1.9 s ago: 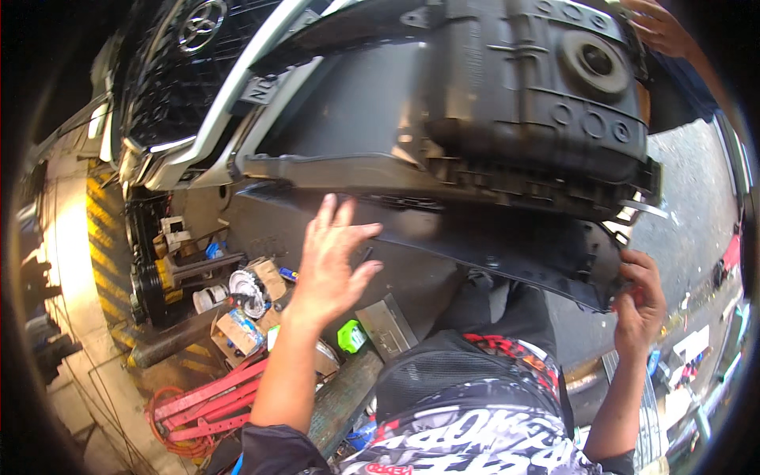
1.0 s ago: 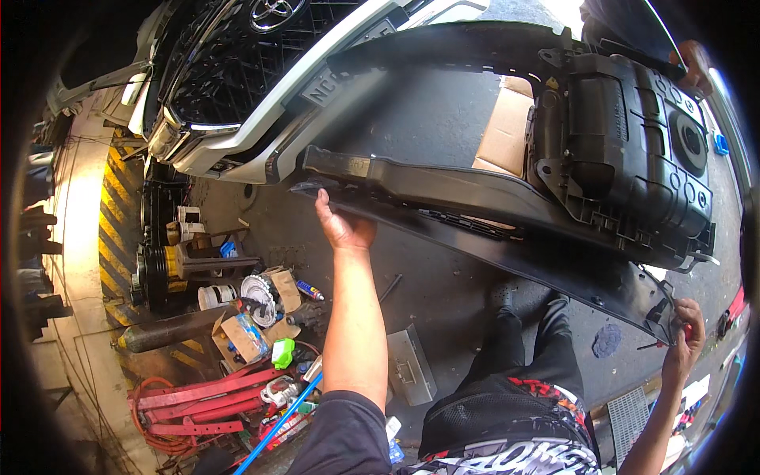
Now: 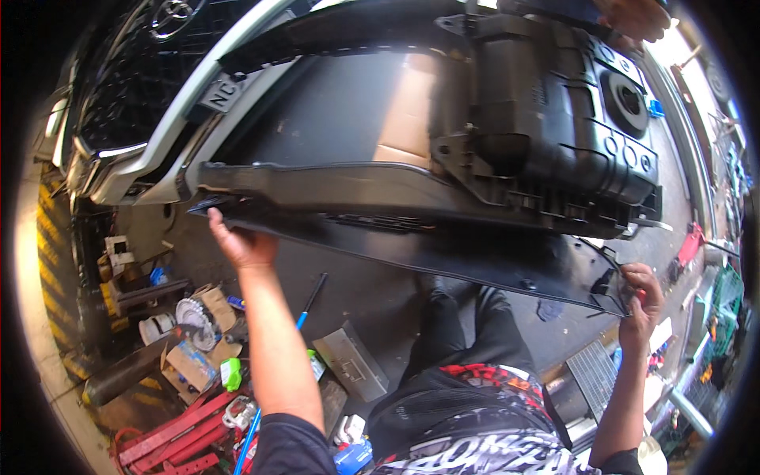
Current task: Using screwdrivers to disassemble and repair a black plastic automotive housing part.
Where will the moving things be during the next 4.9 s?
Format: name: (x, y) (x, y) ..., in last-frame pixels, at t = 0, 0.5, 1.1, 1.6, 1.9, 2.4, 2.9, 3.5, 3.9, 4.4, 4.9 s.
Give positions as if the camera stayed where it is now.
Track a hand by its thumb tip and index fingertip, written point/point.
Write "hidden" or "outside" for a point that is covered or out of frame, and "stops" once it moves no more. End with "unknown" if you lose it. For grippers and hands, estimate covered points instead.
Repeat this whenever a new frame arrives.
long black plastic side panel: (439, 252) (481, 253) (491, 253) (669, 302) (658, 316) (546, 263) (496, 222) (532, 274) stops
red-handled screwdriver: (635, 299) (636, 305) (635, 305) (615, 283) (604, 279) (613, 362) (557, 287) (545, 271) (545, 257) (550, 239) (559, 229)
left hand: (210, 208)/(234, 184) (260, 213)/(278, 190) (250, 207)/(271, 186) (479, 263)/(491, 220) (527, 293)/(546, 264) (517, 295)/(542, 275) (530, 275)/(546, 274) (544, 233)/(549, 244) (547, 226)/(550, 237) (559, 74)/(553, 55) (562, 70)/(540, 29)
right hand: (629, 296)/(628, 278) (625, 305)/(624, 283) (623, 304)/(621, 282) (606, 283)/(605, 257) (603, 279)/(608, 246) (605, 379)/(618, 365) (551, 307)/(565, 299) (536, 290)/(550, 284) (546, 276)/(543, 268) (543, 259)/(556, 231) (538, 269)/(556, 241)

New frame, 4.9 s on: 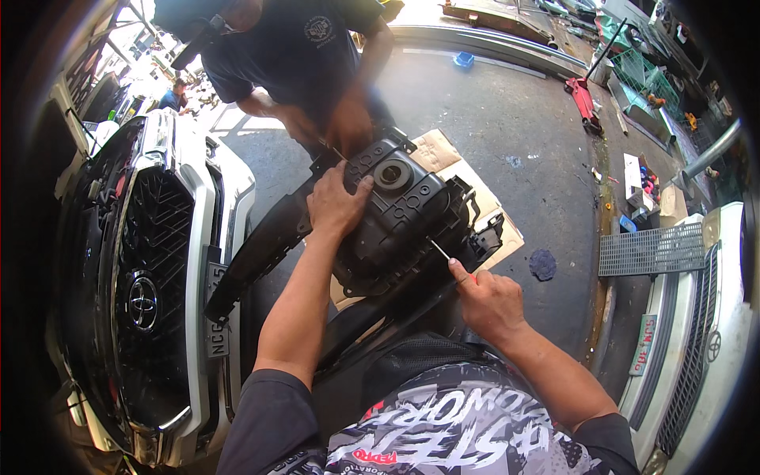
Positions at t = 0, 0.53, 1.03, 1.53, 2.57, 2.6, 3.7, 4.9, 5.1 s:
black plastic console housing: (382, 214) (379, 208) (377, 214) (378, 214) (377, 219) (375, 217) (369, 219) (371, 224) (381, 223)
red-handled screwdriver: (449, 259) (467, 268) (473, 275) (468, 276) (459, 281) (458, 278) (463, 255) (458, 257) (450, 267)
left hand: (368, 178)/(338, 162) (444, 254)/(452, 249) (452, 254)/(456, 254) (448, 256)/(450, 255) (431, 263)/(426, 250) (430, 261)/(425, 249) (429, 254)/(420, 246) (442, 265)/(433, 264) (442, 272)/(438, 270)
right hand: (461, 289)/(454, 265) (469, 277)/(474, 254) (479, 287)/(485, 278) (471, 291)/(477, 277) (466, 291)/(464, 276) (467, 291)/(465, 277) (487, 276)/(473, 253) (470, 264)/(462, 251) (454, 280)/(441, 265)

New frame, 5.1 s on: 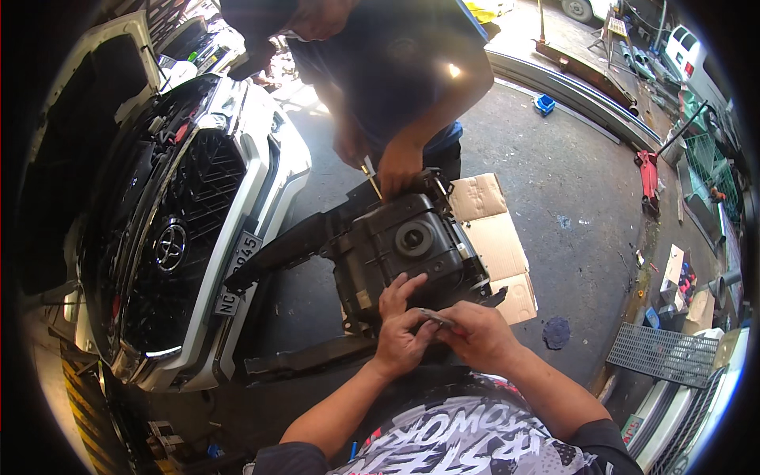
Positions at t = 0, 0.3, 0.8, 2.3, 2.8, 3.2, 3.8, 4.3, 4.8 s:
black plastic console housing: (398, 259) (398, 257) (381, 282) (374, 299) (396, 282) (420, 265) (433, 250) (319, 277) (392, 261)
long black plastic side panel: (350, 366) (350, 366) (350, 366) (350, 366) (393, 370) (402, 367) (380, 370) (351, 367) (351, 367)
red-handled screwdriver: (444, 322) (464, 320) (484, 247) (447, 269) (486, 274) (519, 237) (546, 235) (349, 280) (348, 329)
left hand: (437, 322)/(435, 319) (442, 324)/(442, 317) (382, 289)/(356, 275) (338, 312)/(311, 314) (340, 318)/(326, 307) (383, 326)/(369, 305) (406, 315)/(388, 291) (341, 296)/(329, 264) (348, 334)/(342, 324)
right hand: (444, 334)/(436, 318) (460, 325)/(456, 313) (488, 252)/(489, 252) (445, 288)/(443, 286) (483, 298)/(472, 277) (511, 261)/(510, 254) (540, 241)/(538, 239) (361, 284)/(349, 259) (412, 295)/(393, 274)

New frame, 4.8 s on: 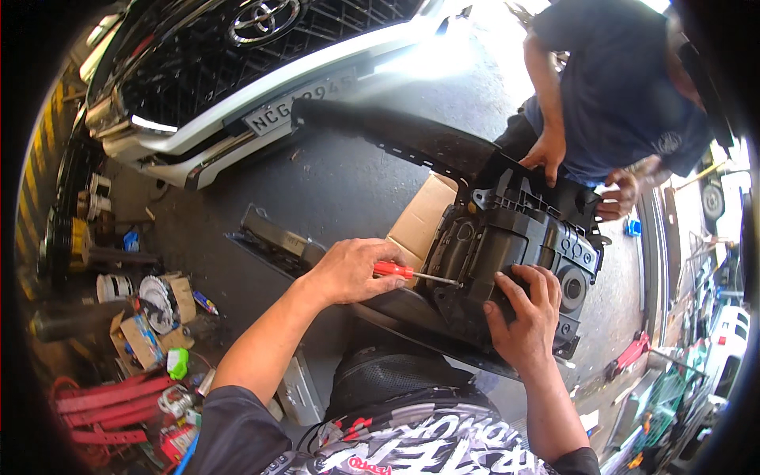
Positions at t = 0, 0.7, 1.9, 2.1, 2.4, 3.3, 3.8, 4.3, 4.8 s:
black plastic console housing: (513, 264) (510, 275) (512, 279) (512, 280) (513, 283) (523, 283) stops
red-handled screwdriver: (404, 272) (419, 289) (429, 288) (430, 291) (425, 287) (409, 277) (410, 275) (409, 278) (401, 279)
left hand: (400, 278)/(400, 261) (414, 294)/(413, 283) (413, 293)/(423, 277) (415, 299)/(424, 282) (419, 291)/(421, 281) (401, 262)/(407, 263) (398, 264)/(409, 255) (397, 271)/(402, 266) (381, 274)/(392, 264)
right hand: (498, 305)/(505, 276) (514, 305)/(528, 281) (515, 306)/(529, 280) (515, 307)/(528, 281) (516, 309)/(529, 281) (440, 298)/(441, 288) (450, 301)/(450, 294) (458, 302)/(460, 294) (519, 330)/(524, 309)

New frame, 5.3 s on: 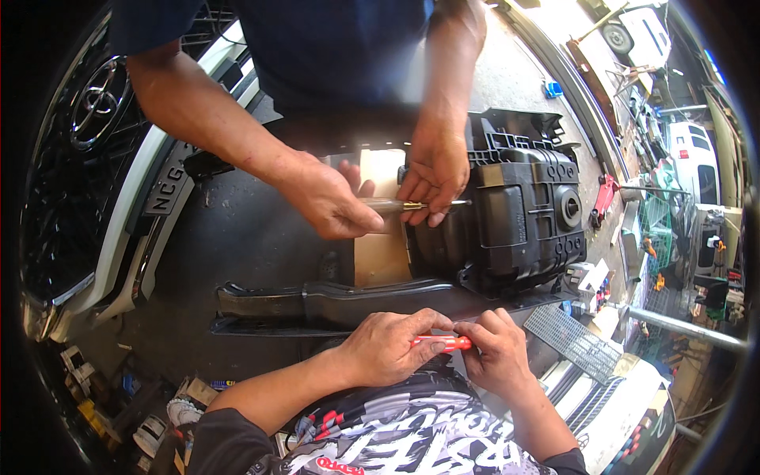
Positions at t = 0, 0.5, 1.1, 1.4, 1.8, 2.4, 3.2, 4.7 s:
black plastic console housing: (505, 220) (490, 208) (474, 191) (456, 178) (457, 179) (456, 179) (457, 179) (468, 180)
red-handled screwdriver: (449, 343) (496, 344) (513, 339) (524, 337) (521, 333) (530, 321) (535, 229) (551, 181)
left hand: (443, 341)/(440, 329) (466, 280)/(474, 239) (446, 235)/(436, 209) (426, 237)/(392, 207) (423, 236)/(398, 216) (434, 248)/(392, 214) (427, 234)/(387, 218) (448, 266)/(421, 213)
right hand: (465, 345)/(459, 330) (488, 340)/(492, 332) (507, 339)/(510, 332) (517, 335)/(518, 332) (515, 332)/(516, 330) (522, 322)/(524, 316) (544, 241)/(545, 231) (546, 214)/(541, 188)

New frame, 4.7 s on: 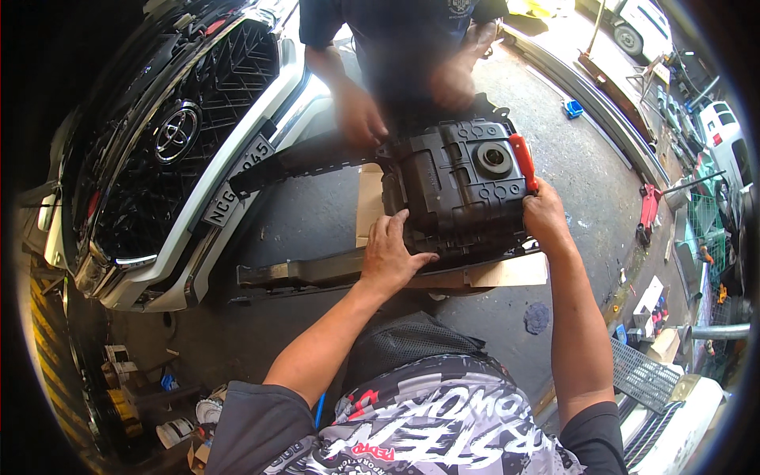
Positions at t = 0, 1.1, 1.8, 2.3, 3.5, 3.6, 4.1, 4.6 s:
black plastic console housing: (457, 188) (456, 192) (454, 191) (449, 196) (434, 207) (428, 205) (441, 188) (432, 199)
long black plastic side panel: (410, 279) (410, 279) (410, 279) (410, 279) (412, 292) (417, 293) (506, 254) (513, 257)
red-handled screwdriver: (525, 164) (541, 174) (589, 141) (546, 170) (577, 193) (585, 206) (518, 226) (483, 210)
left hand: (433, 258)/(400, 210) (434, 238)/(402, 241) (441, 245)/(409, 243) (423, 250)/(395, 252) (376, 254)/(367, 254) (370, 252)/(359, 245) (460, 252)/(428, 200) (438, 276)/(438, 202)
right hand: (528, 197)/(520, 175) (541, 186)/(544, 191) (581, 145)/(581, 110) (535, 186)/(540, 202) (561, 204)/(556, 198) (572, 215)/(572, 211) (519, 236)/(519, 243) (488, 219)/(487, 221)

